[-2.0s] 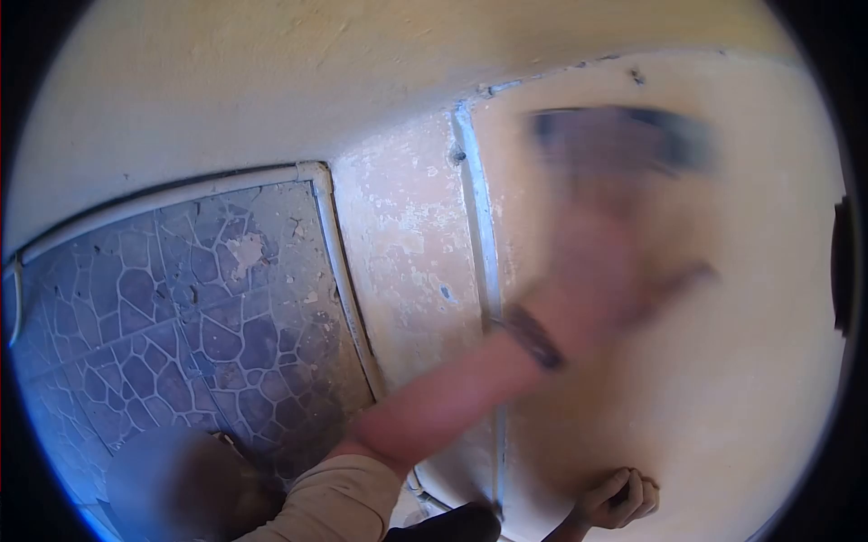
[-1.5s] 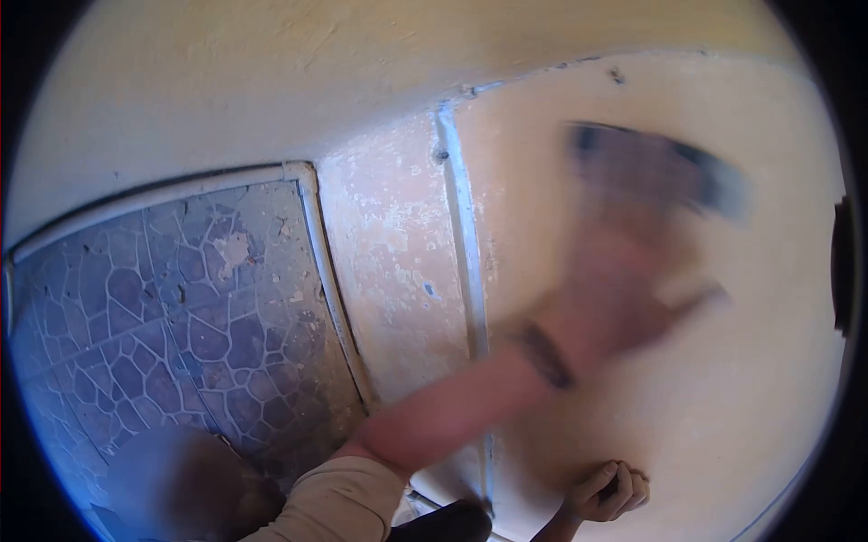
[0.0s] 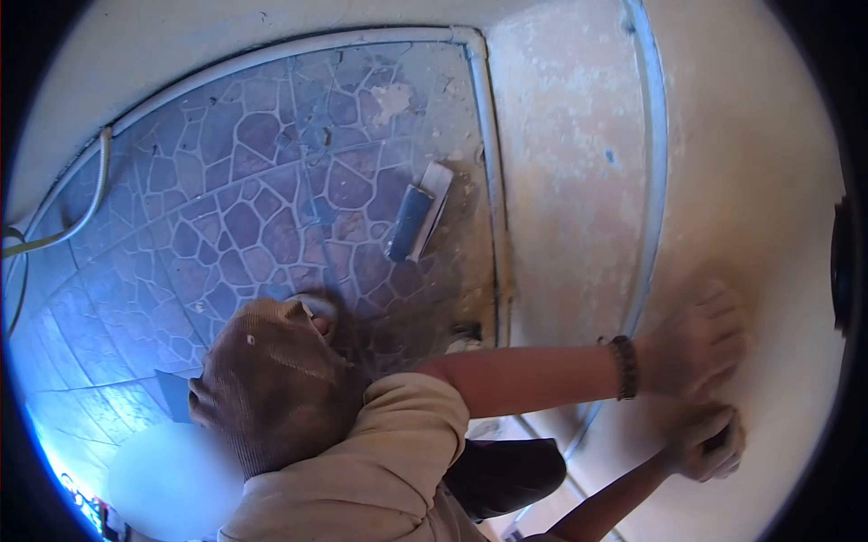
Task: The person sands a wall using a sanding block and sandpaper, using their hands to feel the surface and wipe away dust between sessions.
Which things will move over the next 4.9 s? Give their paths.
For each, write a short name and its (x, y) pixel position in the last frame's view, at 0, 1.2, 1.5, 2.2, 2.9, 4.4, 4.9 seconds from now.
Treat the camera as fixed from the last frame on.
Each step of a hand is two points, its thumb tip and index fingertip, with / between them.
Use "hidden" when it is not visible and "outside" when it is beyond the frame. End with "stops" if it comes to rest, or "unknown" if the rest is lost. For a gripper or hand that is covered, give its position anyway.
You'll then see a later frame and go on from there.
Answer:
black and grey sandpaper sheet: (408, 224) (558, 390) (582, 355) (713, 438) (703, 459) (740, 261) (676, 301)
pale rectangular sanding block: (429, 207) (515, 289) (532, 307) (420, 295) stops
left hand: (729, 362)/(739, 349) (542, 385)/(547, 342) (553, 334)/(546, 289) (690, 403)/(710, 372) (657, 421)/(689, 417) (731, 236)/(727, 172) (670, 349)/(692, 304)
right hand: (734, 411)/(736, 416) (578, 371)/(588, 341) (592, 390)/(584, 377) (650, 412)/(668, 379) (681, 423)/(694, 398) (693, 465)/(707, 461) (691, 465)/(705, 461)

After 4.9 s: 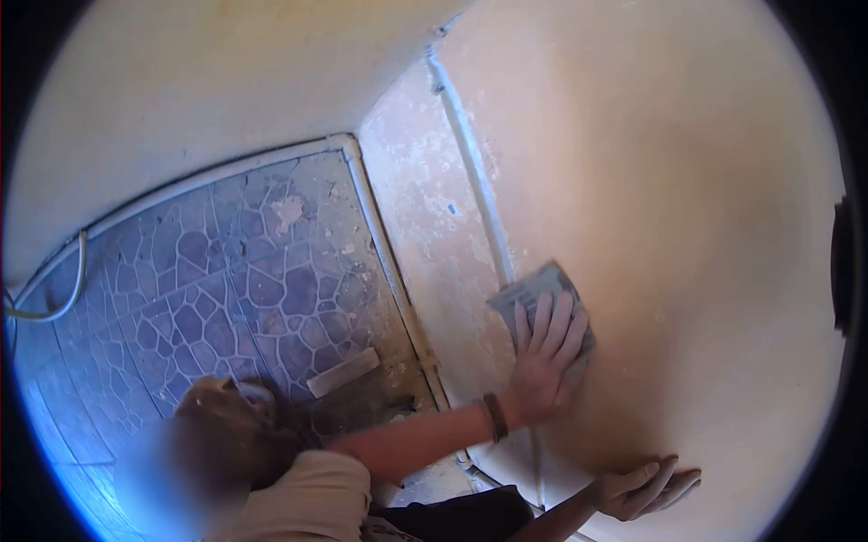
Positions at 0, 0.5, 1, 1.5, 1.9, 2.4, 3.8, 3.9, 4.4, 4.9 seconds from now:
black and grey sandpaper sheet: (542, 312) (528, 251) (470, 146) (452, 109) (468, 79) (527, 92) (596, 295) (616, 222) (586, 324) (583, 331)
left hand: (576, 363)/(578, 309) (563, 224)/(529, 173) (513, 144)/(483, 108) (489, 90)/(500, 95) (538, 107)/(498, 66) (603, 196)/(601, 139) (612, 341)/(635, 295) (642, 291)/(661, 229) (614, 380)/(627, 330) (581, 372)/(540, 294)
right hand: (660, 469)/(678, 457) (654, 464)/(674, 452) (648, 456)/(668, 445) (640, 458)/(660, 445) (624, 446)/(642, 434) (625, 447)/(643, 435) (614, 440)/(627, 424) (608, 452)/(618, 436) (601, 448)/(610, 431) (539, 410)/(556, 336)

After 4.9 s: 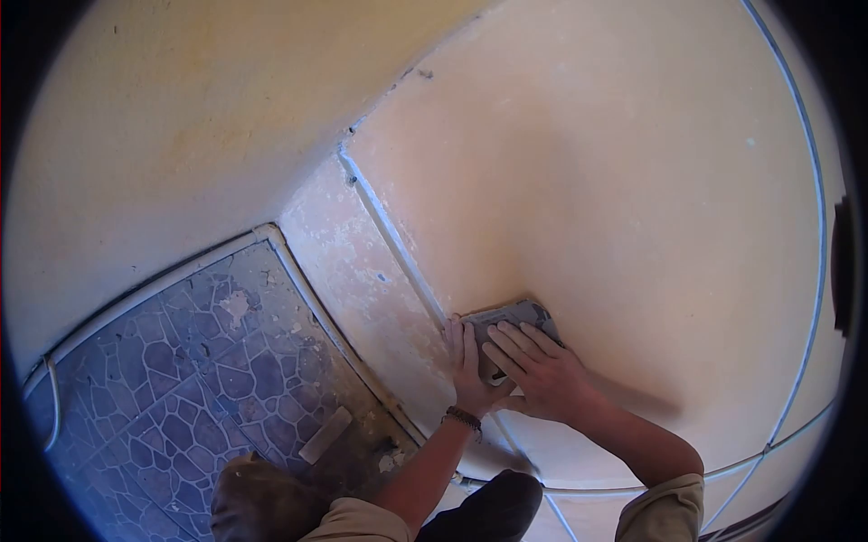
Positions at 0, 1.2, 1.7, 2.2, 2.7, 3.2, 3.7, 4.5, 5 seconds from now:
black and grey sandpaper sheet: (509, 339) (753, 159) (774, 172) (777, 145) (781, 138) (742, 102) (653, 83) (594, 117) (485, 130)
left hand: (518, 367)/(468, 323) (463, 338)/(434, 314) (453, 326)/(425, 301) (449, 323)/(423, 297) (444, 321)/(411, 300) stops
right hand: (498, 403)/(490, 349) (704, 162)/(715, 122) (744, 150)/(763, 131) (745, 127)/(765, 108) (751, 123)/(762, 116) (650, 102)/(671, 64) (620, 81)/(648, 53) (577, 143)/(582, 100) (502, 135)/(533, 107)

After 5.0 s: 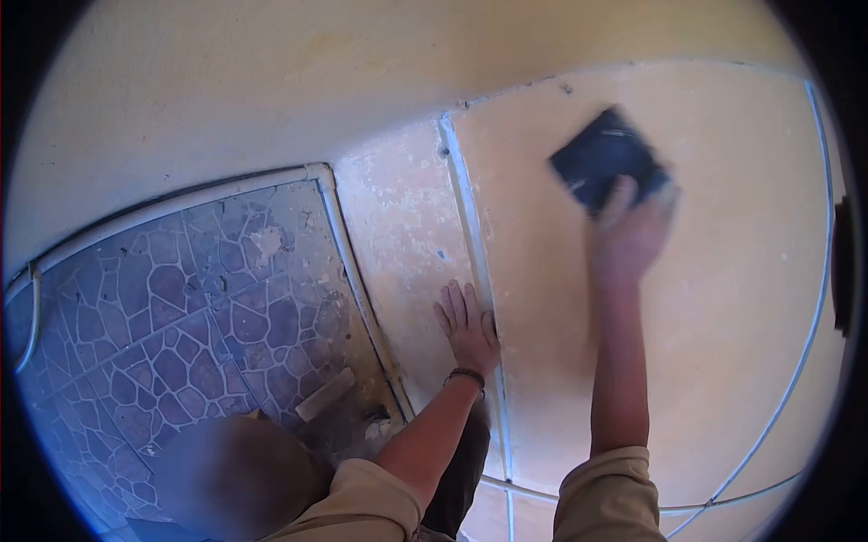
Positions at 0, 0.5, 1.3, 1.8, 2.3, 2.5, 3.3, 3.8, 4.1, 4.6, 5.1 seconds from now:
black and grey sandpaper sheet: (609, 165) (518, 247) (482, 229) (491, 173) (510, 145) (527, 175) (525, 139) (503, 133) (537, 131) (512, 124) (464, 161)
left hand: (485, 316)/(464, 285) (488, 316)/(469, 289) (487, 247)/(489, 222) (523, 181)/(504, 138) (561, 141)/(545, 109) (570, 173)/(562, 141) (565, 171)/(566, 129) (515, 156)/(536, 123) (542, 154)/(572, 123) (518, 149)/(540, 114) (478, 179)/(486, 131)
right hand: (624, 178)/(653, 165) (552, 268)/(524, 254) (531, 337)/(540, 316) (605, 365)/(613, 359) (586, 380)/(591, 376) (587, 382)/(591, 379) (581, 382)/(586, 380) (577, 378)/(580, 377) stops

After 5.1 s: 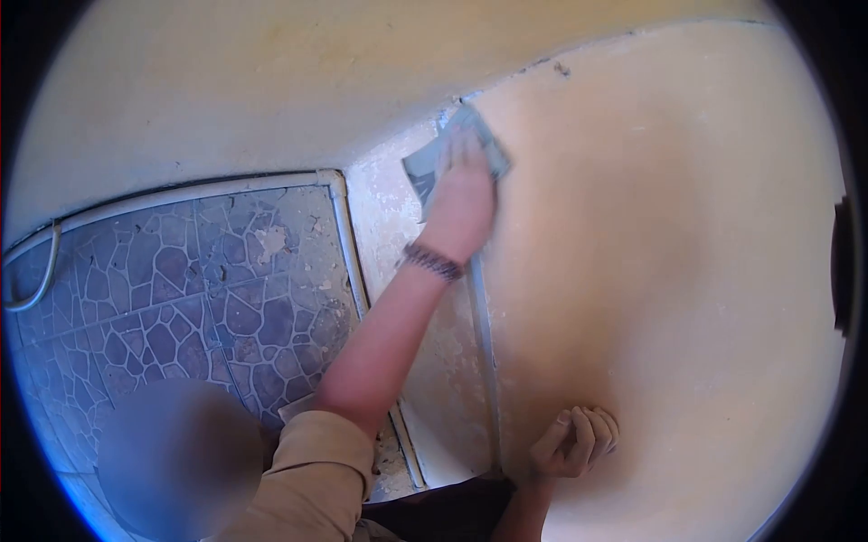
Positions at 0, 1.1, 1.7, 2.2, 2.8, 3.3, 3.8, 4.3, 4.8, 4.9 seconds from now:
black and grey sandpaper sheet: (456, 160) (515, 115) (458, 156) (451, 175) (520, 306) (526, 372) (518, 337) (471, 249) (454, 179) (462, 211)
left hand: (473, 181)/(478, 127) (535, 129)/(564, 80) (481, 173)/(477, 122) (472, 194)/(475, 138) (535, 337)/(554, 285) (550, 384)/(566, 344) (548, 361)/(555, 322) (508, 253)/(493, 212) (487, 172)/(471, 143) (492, 211)/(476, 179)
right hand: (571, 417)/(574, 414) (568, 412)/(570, 411) (567, 408)/(568, 407) (564, 407)/(568, 405) (558, 412)/(566, 410) (560, 433)/(568, 427) (564, 446)/(571, 440) stops

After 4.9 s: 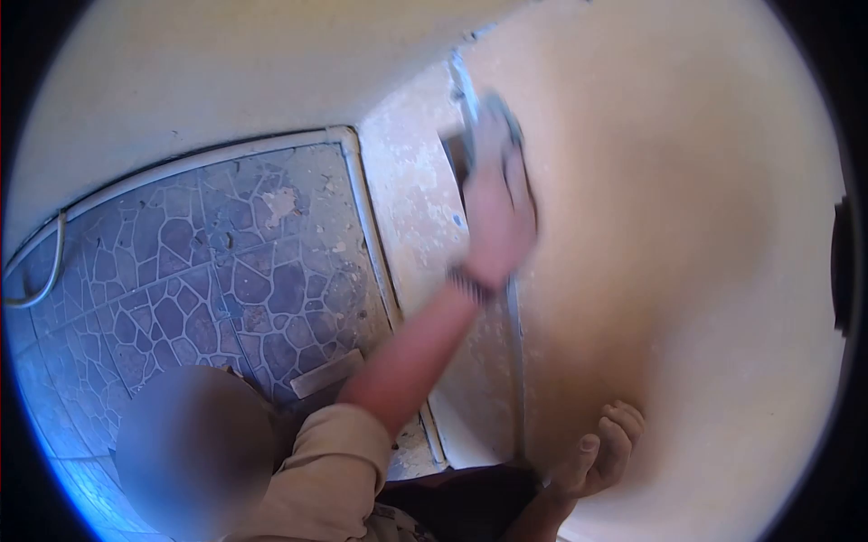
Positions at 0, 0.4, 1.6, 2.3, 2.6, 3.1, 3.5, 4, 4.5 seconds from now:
black and grey sandpaper sheet: (480, 152) (486, 157) (528, 263) (535, 365) (542, 302) (544, 310) (544, 398) (553, 363) (557, 320)
left hand: (515, 151)/(495, 116) (509, 135)/(492, 102) (560, 288)/(556, 239) (557, 400)/(573, 372) (557, 343)/(568, 308) (557, 380)/(574, 357) (557, 417)/(572, 388) (567, 400)/(569, 357) (562, 389)/(565, 352)
right hand: (590, 438)/(599, 425) (587, 426)/(596, 414) (614, 456)/(617, 437) (649, 501)/(663, 474) (654, 528)/(678, 502) outside outside/(675, 522) outside outside/(646, 534)

